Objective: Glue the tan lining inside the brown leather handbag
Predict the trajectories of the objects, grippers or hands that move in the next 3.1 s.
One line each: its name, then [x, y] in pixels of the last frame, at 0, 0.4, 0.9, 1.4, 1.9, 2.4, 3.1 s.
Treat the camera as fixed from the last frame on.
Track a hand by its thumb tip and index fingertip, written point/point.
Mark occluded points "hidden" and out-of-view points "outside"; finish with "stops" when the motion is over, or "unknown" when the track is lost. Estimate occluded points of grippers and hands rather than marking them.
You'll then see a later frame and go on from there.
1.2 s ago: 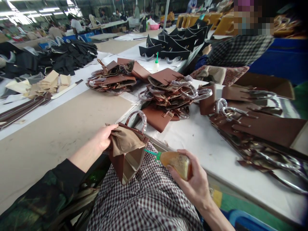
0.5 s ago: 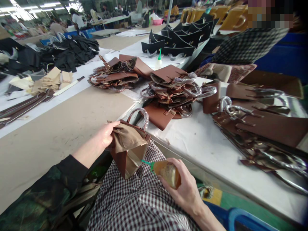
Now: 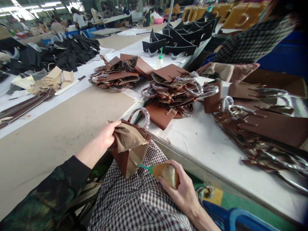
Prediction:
brown leather handbag with tan lining: [130, 146] [132, 142] [134, 138] [135, 137] [135, 137] [134, 137] [131, 140]
amber glue bottle with green nozzle: [165, 174] [177, 166] [194, 149] [189, 139] [186, 146] [181, 156] [174, 157]
right hand: [162, 176]/[166, 164] [179, 166]/[178, 157] [188, 150]/[199, 139] [182, 143]/[195, 129] [180, 148]/[190, 135] [176, 158]/[181, 146] [170, 161]/[173, 150]

